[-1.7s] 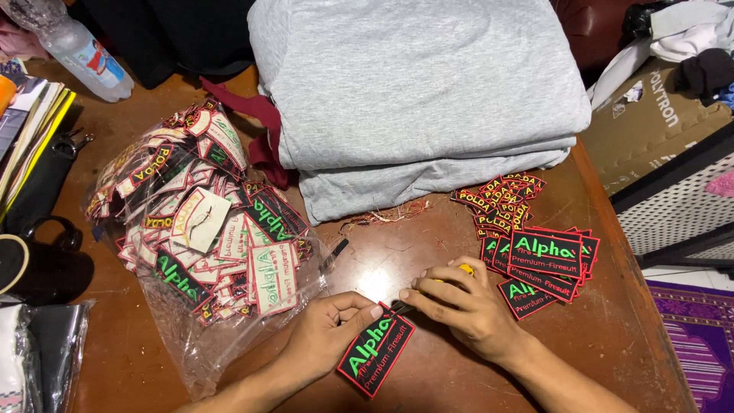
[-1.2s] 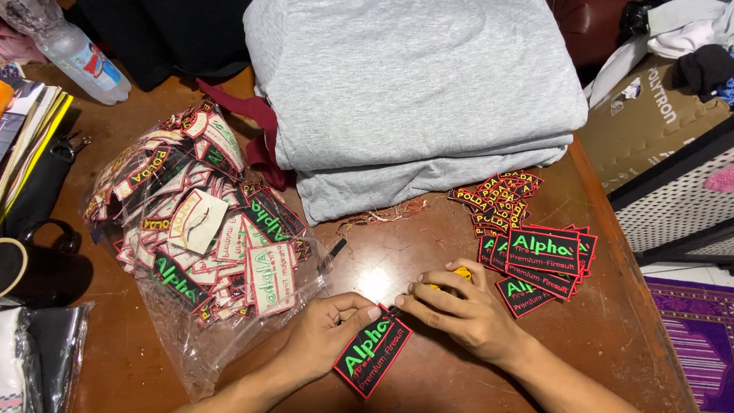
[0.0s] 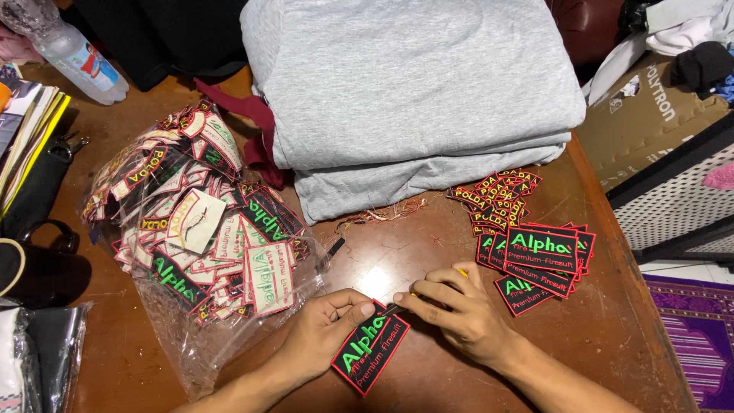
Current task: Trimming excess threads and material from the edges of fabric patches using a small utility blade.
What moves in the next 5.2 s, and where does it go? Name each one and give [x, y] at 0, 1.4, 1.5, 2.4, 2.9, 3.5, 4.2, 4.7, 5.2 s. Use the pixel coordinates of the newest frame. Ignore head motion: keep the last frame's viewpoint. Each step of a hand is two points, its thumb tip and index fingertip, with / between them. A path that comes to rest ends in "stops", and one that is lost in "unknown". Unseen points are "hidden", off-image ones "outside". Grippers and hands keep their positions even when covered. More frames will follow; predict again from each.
black Alpha patch with red border: [370, 348] [373, 327] [377, 325] [401, 296] [401, 296] [401, 296] [400, 300] [402, 302] [403, 306]
left hand: [372, 308]/[377, 318] [366, 300]/[367, 302] [364, 301]/[366, 300] [372, 311]/[370, 309] [374, 313]/[372, 309] [374, 313]/[372, 310] stops
right hand: [424, 307]/[399, 298] [406, 315]/[405, 290] [411, 310]/[412, 283] [405, 316]/[398, 292] [406, 317]/[397, 291] [415, 317]/[396, 294] stops

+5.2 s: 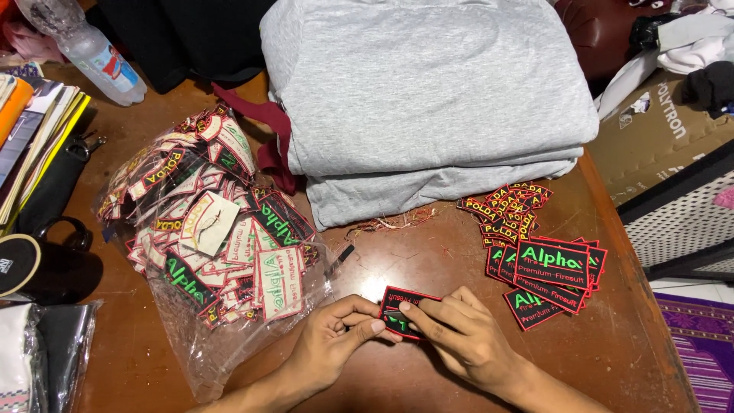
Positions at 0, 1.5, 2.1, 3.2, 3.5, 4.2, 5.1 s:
black Alpha patch with red border: [413, 315] [412, 316] [410, 315] [394, 346] [393, 352] [367, 346] [366, 353]
yellow-handled thread snips: [427, 315] [430, 307] [430, 307] [429, 301] [430, 292] [425, 306] [426, 313]
left hand: [382, 324]/[383, 323] [385, 323]/[395, 315] [383, 321]/[393, 305] [385, 320]/[389, 312] [389, 332]/[395, 318] [363, 313]/[377, 310] [376, 315]/[379, 313]
right hand: [425, 330]/[406, 309] [421, 317]/[412, 290] [424, 315]/[415, 289] [435, 308]/[414, 291] [433, 301]/[419, 283] [424, 316]/[405, 299] [419, 321]/[399, 309]

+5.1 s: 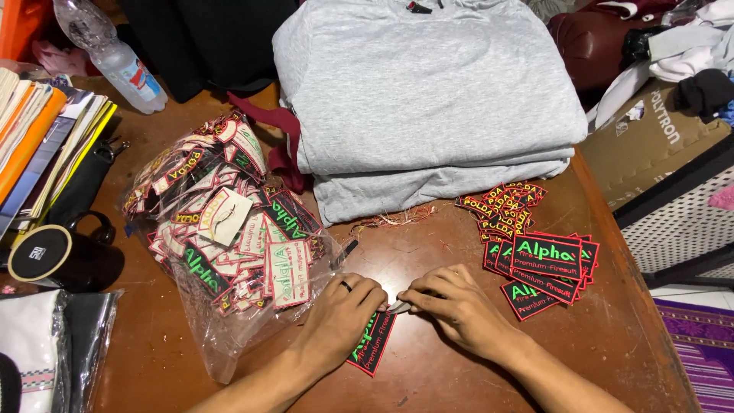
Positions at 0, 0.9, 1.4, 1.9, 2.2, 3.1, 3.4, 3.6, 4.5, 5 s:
black Alpha patch with red border: [368, 338] [371, 336] [377, 330] [377, 322] [375, 321] [378, 327] stops
yellow-handled thread snips: [424, 299] [425, 298] [429, 290] stops
left hand: [378, 303]/[381, 301] [364, 294]/[379, 270] [391, 315]/[368, 281] [389, 314]/[374, 298] [388, 313]/[373, 300] [376, 313]/[390, 292] [383, 308]/[392, 297] [389, 301]/[387, 298] [390, 300]/[385, 296] [376, 286]/[367, 294]
right hand: [418, 306]/[399, 296] [424, 309]/[402, 301] [436, 300]/[409, 288] [436, 299]/[411, 287] [430, 300]/[408, 288] [429, 298]/[408, 291] [430, 294]/[407, 286] [432, 293]/[407, 285] [424, 293]/[403, 285] [433, 294]/[407, 286]

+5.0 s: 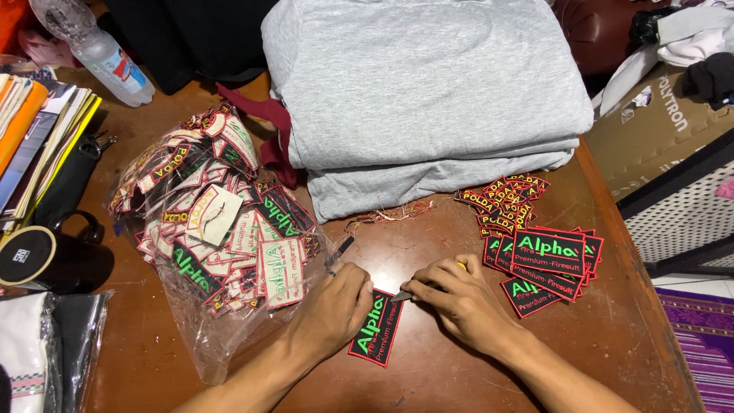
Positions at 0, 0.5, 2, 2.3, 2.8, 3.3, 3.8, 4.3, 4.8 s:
black Alpha patch with red border: [376, 328] [381, 328] [392, 319] [398, 322] [394, 321] [392, 322] [382, 303] [384, 309] [385, 309]
yellow-handled thread snips: [427, 285] [431, 276] [435, 310] [435, 306] [445, 294] [452, 291] [431, 276] stops
left hand: [371, 285]/[362, 294] [407, 350]/[363, 308] [362, 287]/[374, 291] [394, 323]/[396, 319] [391, 321]/[390, 316] [388, 321]/[385, 316] [371, 293]/[379, 301] [375, 300]/[385, 304] [376, 300]/[385, 304]
right hand: [431, 293]/[404, 285] [432, 284]/[418, 260] [411, 317]/[427, 324] [414, 312]/[412, 301] [419, 297]/[414, 276] [429, 287]/[425, 284] [425, 286]/[419, 263] [428, 289]/[416, 272] [428, 288]/[416, 272]

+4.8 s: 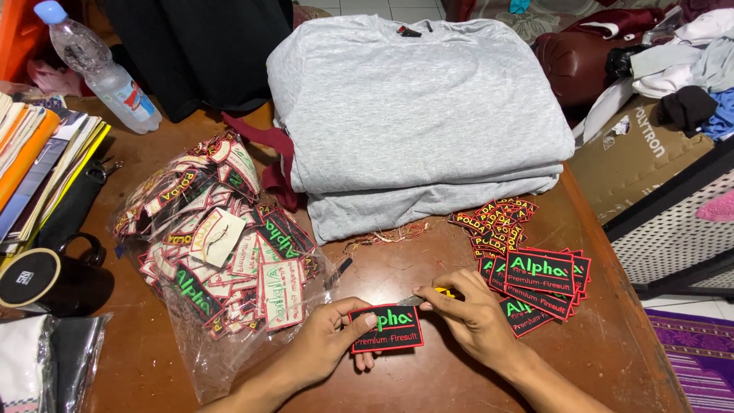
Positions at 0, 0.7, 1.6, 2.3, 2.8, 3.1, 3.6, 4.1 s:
black Alpha patch with red border: [385, 328] [389, 321] [391, 326] [390, 330] [393, 325] [394, 328] [402, 322] [397, 323]
yellow-handled thread snips: [434, 296] [425, 302] [421, 305] [421, 307] [449, 278] [430, 299] [447, 307] [424, 296]
right hand: [427, 306]/[415, 290] [419, 314]/[406, 295] [416, 316]/[404, 302] [416, 316]/[404, 305] [441, 279]/[435, 256] [416, 315]/[414, 276] [417, 309]/[409, 299] [419, 310]/[409, 280]

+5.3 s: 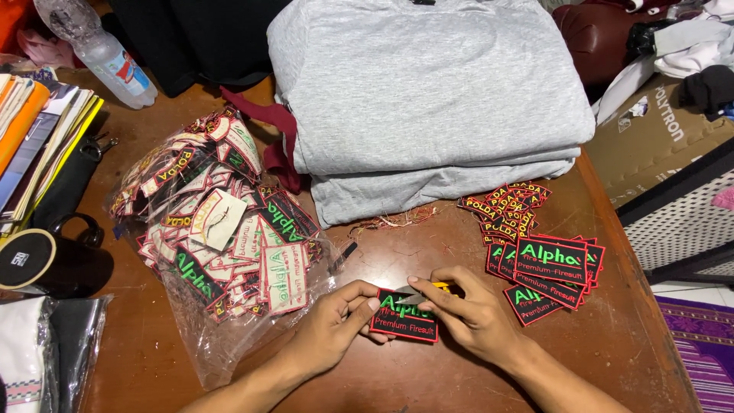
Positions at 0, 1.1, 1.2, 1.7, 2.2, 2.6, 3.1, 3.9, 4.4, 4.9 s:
black Alpha patch with red border: [405, 317] [404, 339] [404, 340] [403, 341] [404, 342] [406, 338] [406, 337] [408, 346] [395, 332] [390, 327]
yellow-handled thread snips: [431, 293] [425, 299] [425, 298] [425, 299] [426, 298] [447, 278] [443, 287] [454, 289] [444, 313] [434, 286]
left hand: [378, 302]/[387, 304] [384, 310]/[387, 319] [383, 310]/[388, 319] [385, 310]/[388, 321] [384, 311]/[389, 321] [384, 309]/[388, 318] [386, 309]/[390, 316] [391, 318]/[395, 325] [392, 321]/[397, 315] [388, 315]/[389, 313]
right hand: [424, 305]/[413, 280] [418, 311]/[406, 295] [418, 310]/[406, 296] [421, 309]/[406, 297] [419, 311]/[406, 298] [436, 283]/[427, 265] [436, 303]/[422, 261] [431, 286]/[418, 278] [413, 316]/[415, 320] [427, 302]/[421, 269]

